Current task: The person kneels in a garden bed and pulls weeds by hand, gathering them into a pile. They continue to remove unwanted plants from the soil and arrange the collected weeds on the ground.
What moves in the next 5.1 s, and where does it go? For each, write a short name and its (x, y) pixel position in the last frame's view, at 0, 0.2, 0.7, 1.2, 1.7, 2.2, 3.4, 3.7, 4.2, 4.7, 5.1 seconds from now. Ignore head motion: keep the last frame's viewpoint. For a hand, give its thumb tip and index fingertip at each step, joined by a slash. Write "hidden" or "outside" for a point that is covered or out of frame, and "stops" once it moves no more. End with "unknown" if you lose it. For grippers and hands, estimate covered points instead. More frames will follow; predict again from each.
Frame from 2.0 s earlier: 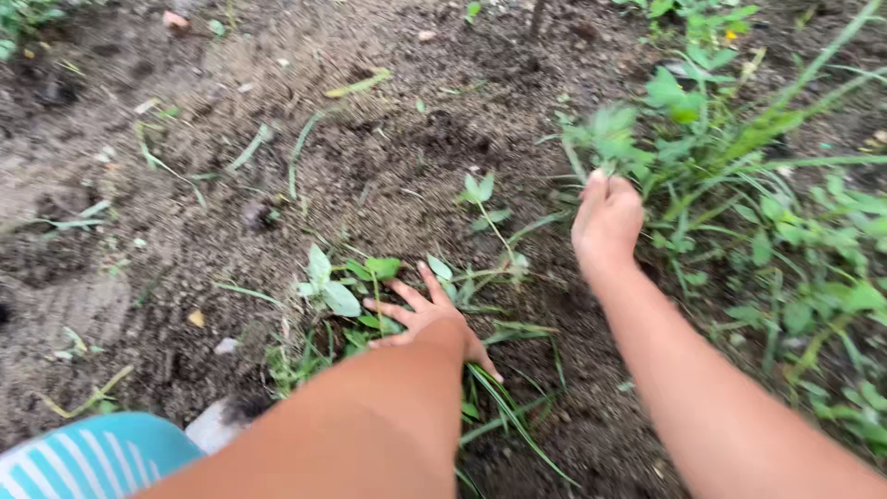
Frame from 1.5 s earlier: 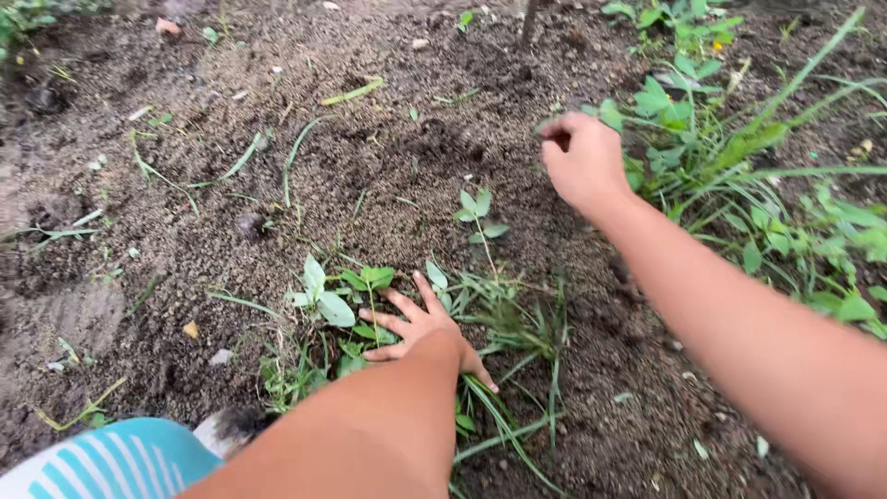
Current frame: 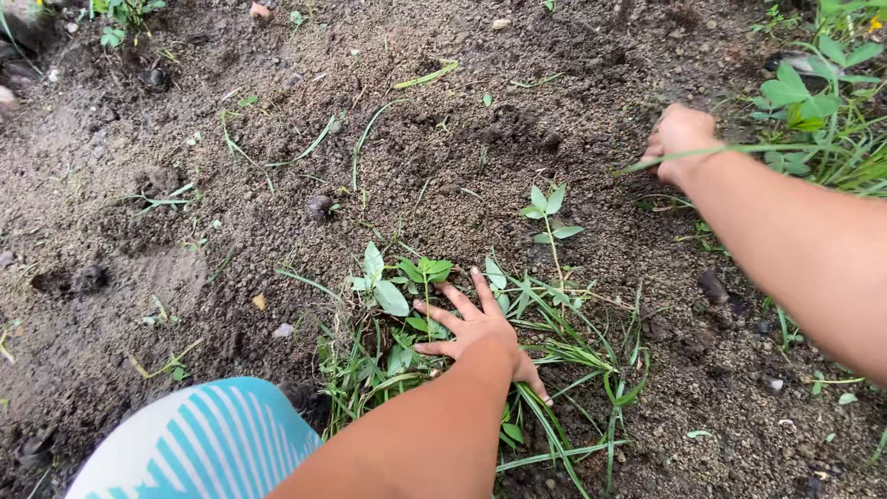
clump of long-bladed grass: (852, 164) (852, 164) (852, 164) (852, 164) (852, 164) (852, 164) (852, 164) (852, 164) (852, 164) (884, 151) outside
small weed sprig: (649, 146) (597, 161) (537, 214) (550, 293) stops
round-leaved weed with grass blades: hidden hidden hidden (719, 220) (717, 215) (634, 272) (686, 273) stops
right hand: (667, 114)/(671, 122) (604, 167)/(603, 181) (548, 214)/(549, 211) (650, 208)/(671, 185) (721, 206)/(736, 212) (615, 271)/(651, 265) (667, 161)/(694, 199) (684, 146)/(687, 165) (624, 223)/(646, 221) (767, 212)/(818, 168) (797, 216)/(803, 222)

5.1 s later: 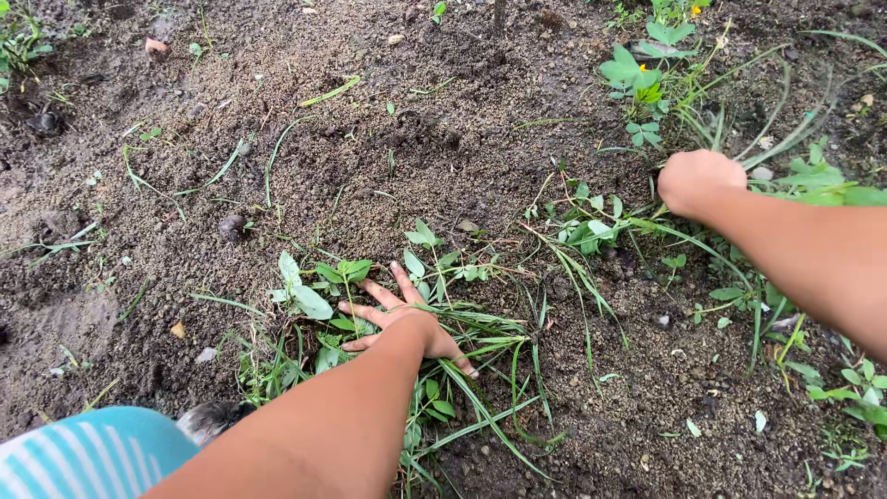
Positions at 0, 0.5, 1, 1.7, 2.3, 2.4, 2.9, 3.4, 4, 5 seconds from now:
pile of pulled weeds and grass: (385, 335) (385, 335) (426, 339) (461, 278) (461, 278) (461, 278) (461, 278) (461, 278) (526, 241) (519, 225)
clump of long-bladed grass: (735, 146) (691, 203) (509, 326) hidden hidden hidden hidden hidden hidden hidden
round-leaved weed with grass blades: (585, 229) (585, 229) (514, 269) hidden hidden hidden hidden hidden hidden hidden
left hand: (474, 367)/(391, 261) (467, 385)/(411, 280) (406, 306)/(372, 290) (572, 367)/(507, 243) (600, 358)/(529, 234) (605, 359)/(533, 235) (592, 350)/(523, 237) (591, 343)/(520, 239) (597, 334)/(523, 232) (646, 286)/(558, 188)
right hand: (677, 183)/(684, 188) (616, 217)/(626, 237) (527, 244)/(540, 240) (636, 219)/(631, 228) (611, 147)/(607, 172) (568, 153)/(568, 177) (643, 208)/(685, 232) (648, 217)/(676, 230) (644, 185)/(700, 187) (669, 122)/(710, 90)

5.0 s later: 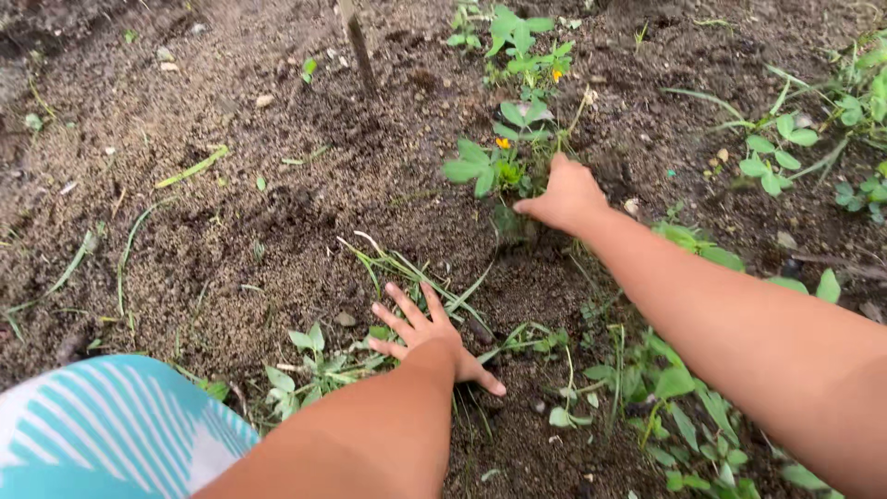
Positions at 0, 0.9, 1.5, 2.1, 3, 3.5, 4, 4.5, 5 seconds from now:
thin pale-tipped weed stalk: (578, 115) (578, 115) (578, 115) (578, 115) (561, 104) hidden hidden hidden hidden
thin grass shoot: hidden hidden hidden hidden hidden (536, 164) (522, 164) (514, 237) (495, 264)
right hand: (528, 205)/(564, 170) (560, 139)/(571, 179) (566, 182)/(579, 200) (545, 175)/(572, 181) (552, 146)/(572, 140) (537, 161)/(545, 148) (537, 162)/(538, 166) (533, 251)/(544, 258) (512, 291)/(515, 261)

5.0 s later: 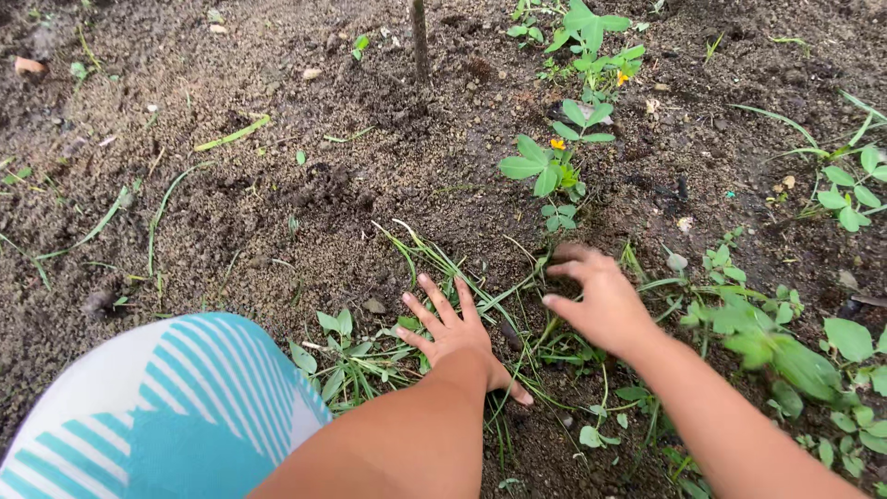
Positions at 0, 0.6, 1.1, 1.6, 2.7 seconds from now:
right hand: (547, 299)/(552, 267) (612, 258)/(641, 236) (555, 341)/(558, 338) (595, 337)/(614, 301) (549, 352)/(576, 311)

